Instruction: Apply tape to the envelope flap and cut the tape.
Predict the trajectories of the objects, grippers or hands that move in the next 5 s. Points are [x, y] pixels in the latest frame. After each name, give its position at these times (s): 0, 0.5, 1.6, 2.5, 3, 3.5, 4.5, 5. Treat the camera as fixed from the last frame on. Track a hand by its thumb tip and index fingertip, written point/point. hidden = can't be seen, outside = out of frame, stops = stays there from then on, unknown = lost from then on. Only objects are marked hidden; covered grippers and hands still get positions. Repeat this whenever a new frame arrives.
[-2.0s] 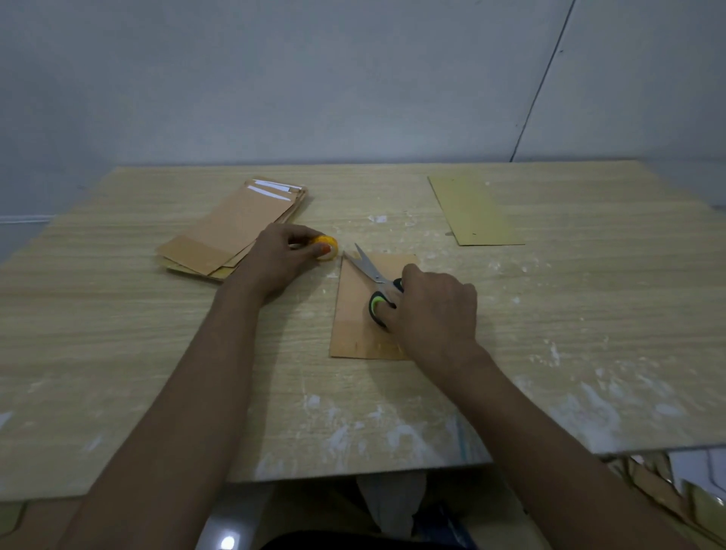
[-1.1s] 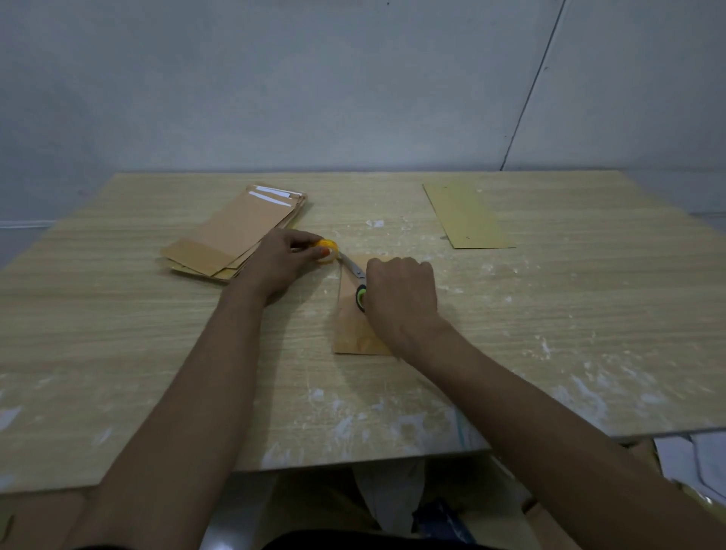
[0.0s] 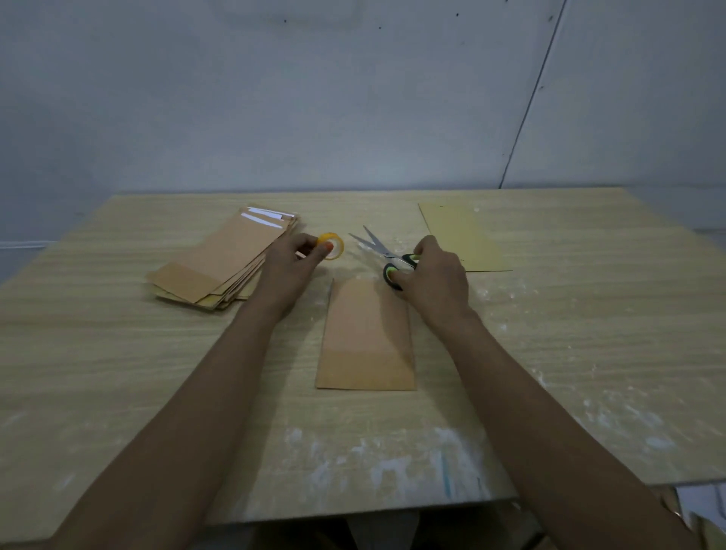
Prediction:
small yellow tape roll: [330, 246] [363, 240] [359, 242] stops
scissors with green and black handles: [390, 259] [412, 223] [418, 224] [402, 235] stops
brown paper envelope: [368, 331] [368, 331] [368, 331] [368, 331] [368, 331] [380, 334] [379, 306] [396, 293]
left hand: [328, 243]/[325, 252] [363, 238]/[356, 249] [359, 249]/[348, 238] [352, 259]/[335, 245] [344, 286]/[341, 281] [344, 279]/[343, 275] [337, 261]/[327, 257] [360, 232]/[357, 239]
right hand: [391, 267]/[416, 261] [410, 249]/[413, 259] [401, 251]/[402, 250] [383, 280]/[378, 279] [377, 288]/[376, 278] [380, 279]/[379, 276] [397, 247]/[397, 243] [425, 232]/[419, 240]

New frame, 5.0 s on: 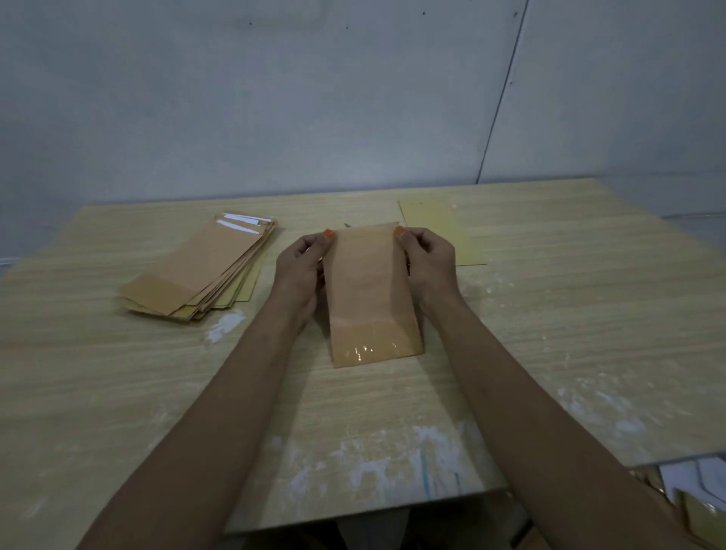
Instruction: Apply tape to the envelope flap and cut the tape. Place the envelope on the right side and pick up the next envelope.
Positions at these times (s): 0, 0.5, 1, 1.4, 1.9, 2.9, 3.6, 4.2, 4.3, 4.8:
brown paper envelope: [371, 295] [419, 272] [430, 222] [449, 218] [442, 214] [440, 222] [433, 218] [436, 225] stops
brown paper envelope: [196, 264] [196, 264] [196, 264] [196, 264] [196, 264] [196, 264] [196, 264] [196, 264] [196, 264] [206, 252]
left hand: [334, 235]/[331, 243] [389, 223]/[369, 221] [394, 198]/[385, 203] [396, 215]/[386, 208] [405, 255]/[409, 247] [406, 252]/[408, 245] [399, 261]/[406, 254] [299, 285]/[308, 275] [283, 282]/[290, 270] [224, 277]/[190, 269]
right hand: [399, 231]/[393, 240] [454, 221]/[461, 217] [409, 264]/[456, 245] [431, 239]/[475, 231] [416, 233]/[465, 222] [426, 244]/[445, 235] [427, 238]/[435, 231] [340, 283]/[343, 288] [324, 294]/[327, 296] [252, 296]/[252, 289]

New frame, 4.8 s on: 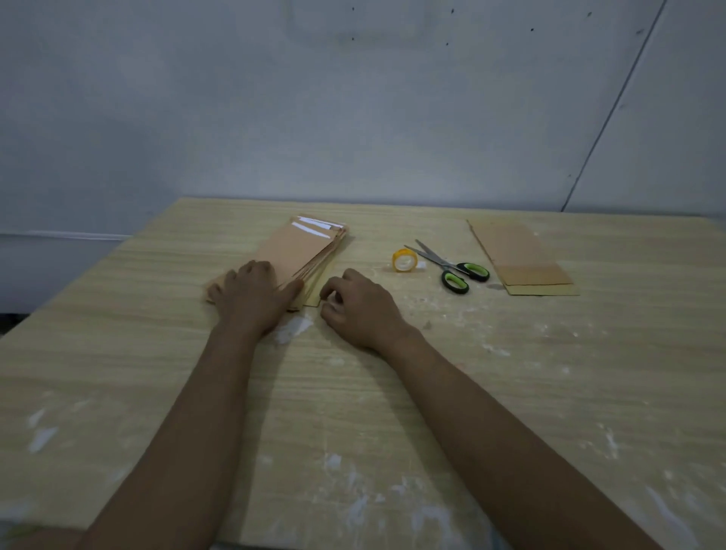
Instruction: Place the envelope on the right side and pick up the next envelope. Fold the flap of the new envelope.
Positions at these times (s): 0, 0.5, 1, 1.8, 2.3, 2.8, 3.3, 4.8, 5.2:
brown paper envelope: [284, 254] [284, 249] [304, 254] [348, 316] [407, 342] [421, 362] [423, 364] [419, 367] [418, 366]
left hand: [297, 281]/[266, 267] [282, 255]/[276, 265] [309, 263]/[303, 266] [320, 268]/[312, 244] [368, 272]/[352, 263] [392, 283]/[399, 282] [386, 279]/[395, 276] [400, 283]/[403, 278] [399, 283]/[401, 276]
right hand: [322, 303]/[322, 297] [334, 309]/[330, 280] [332, 270]/[320, 248] [367, 300]/[367, 290] [425, 322]/[419, 286] [418, 316]/[427, 272] [418, 309]/[422, 280] [429, 299]/[438, 302] [429, 299]/[437, 302]

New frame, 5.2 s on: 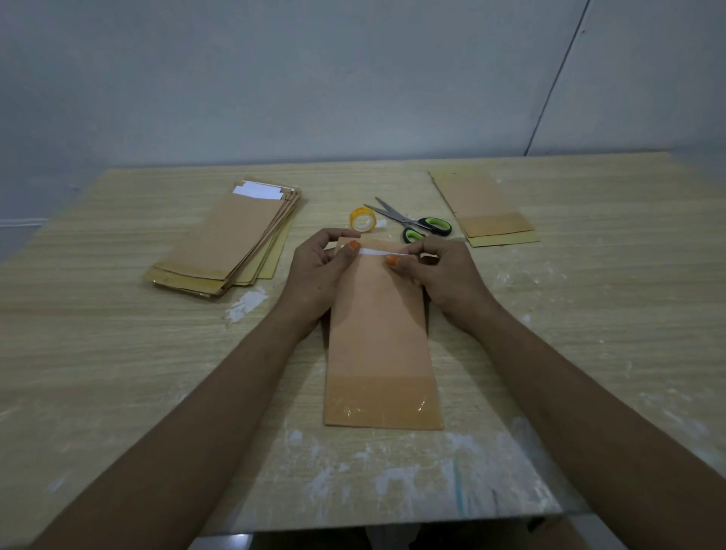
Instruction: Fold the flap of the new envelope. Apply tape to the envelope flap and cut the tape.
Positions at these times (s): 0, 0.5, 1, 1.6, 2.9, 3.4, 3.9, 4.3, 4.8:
brown paper envelope: [380, 330] [379, 330] [375, 330] [383, 325] [398, 333] [404, 335] [396, 327] stops
left hand: [355, 244]/[357, 237] [364, 250]/[362, 236] [361, 251]/[359, 237] [365, 246]/[368, 230] [356, 251]/[366, 238] [359, 253]/[372, 235] [347, 249]/[343, 237] [344, 232]/[332, 212] [354, 222]/[355, 213]
right hand: [388, 259]/[396, 261] [387, 257]/[397, 263] [389, 259]/[396, 264] [402, 259]/[394, 243] [412, 250]/[399, 235] [411, 250]/[396, 230] [418, 248]/[418, 238] [402, 252]/[408, 243] [407, 249]/[408, 241]

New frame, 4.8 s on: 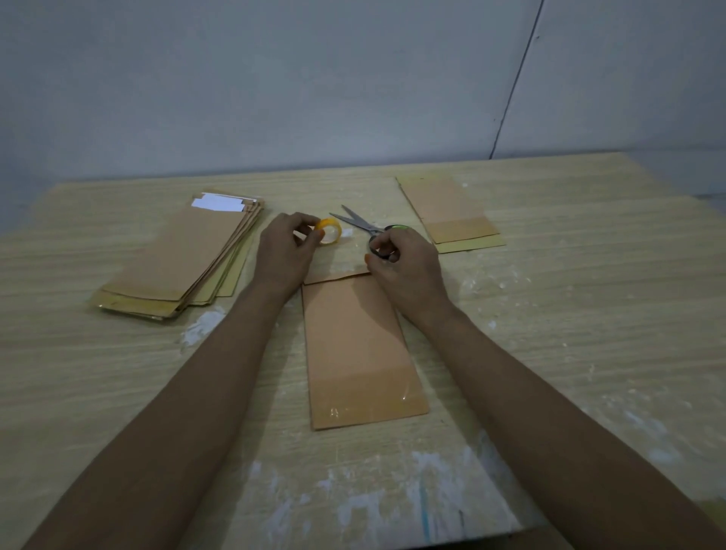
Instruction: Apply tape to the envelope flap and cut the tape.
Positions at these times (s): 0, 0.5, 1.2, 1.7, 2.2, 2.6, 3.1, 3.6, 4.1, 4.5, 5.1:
small yellow tape roll: [328, 231] [331, 215] [361, 243] [363, 255] [367, 258] [364, 257] [363, 257] [357, 255] [348, 251] [324, 239] [319, 230]
left hand: [319, 233]/[319, 223] [320, 222]/[322, 218] [347, 248]/[351, 244] [350, 253]/[357, 239] [352, 258]/[355, 240] [351, 255]/[353, 243] [351, 254]/[358, 243] [348, 252]/[353, 241] [345, 249]/[348, 238] [321, 232]/[325, 223] [312, 226]/[317, 213]
right hand: [372, 259]/[373, 251] [381, 237]/[377, 235] [374, 239]/[359, 241] [384, 239]/[357, 252] [376, 246]/[364, 255] [369, 246]/[359, 253] [369, 246]/[355, 254] [365, 246]/[352, 245] [361, 244]/[346, 245] [334, 234]/[319, 238] [331, 227]/[322, 225]

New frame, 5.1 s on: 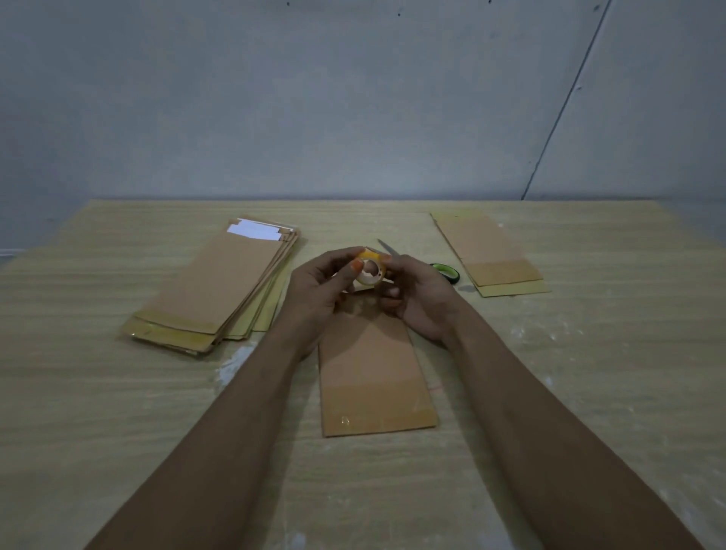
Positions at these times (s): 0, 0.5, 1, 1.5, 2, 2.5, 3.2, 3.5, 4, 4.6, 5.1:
right hand: [377, 265]/[367, 262] [383, 265]/[369, 263] [385, 264]/[374, 265] [385, 264]/[371, 263] [382, 264]/[374, 266] [380, 265]/[378, 269] [381, 265]/[377, 271] [377, 264]/[376, 272] [381, 260]/[380, 273] stops

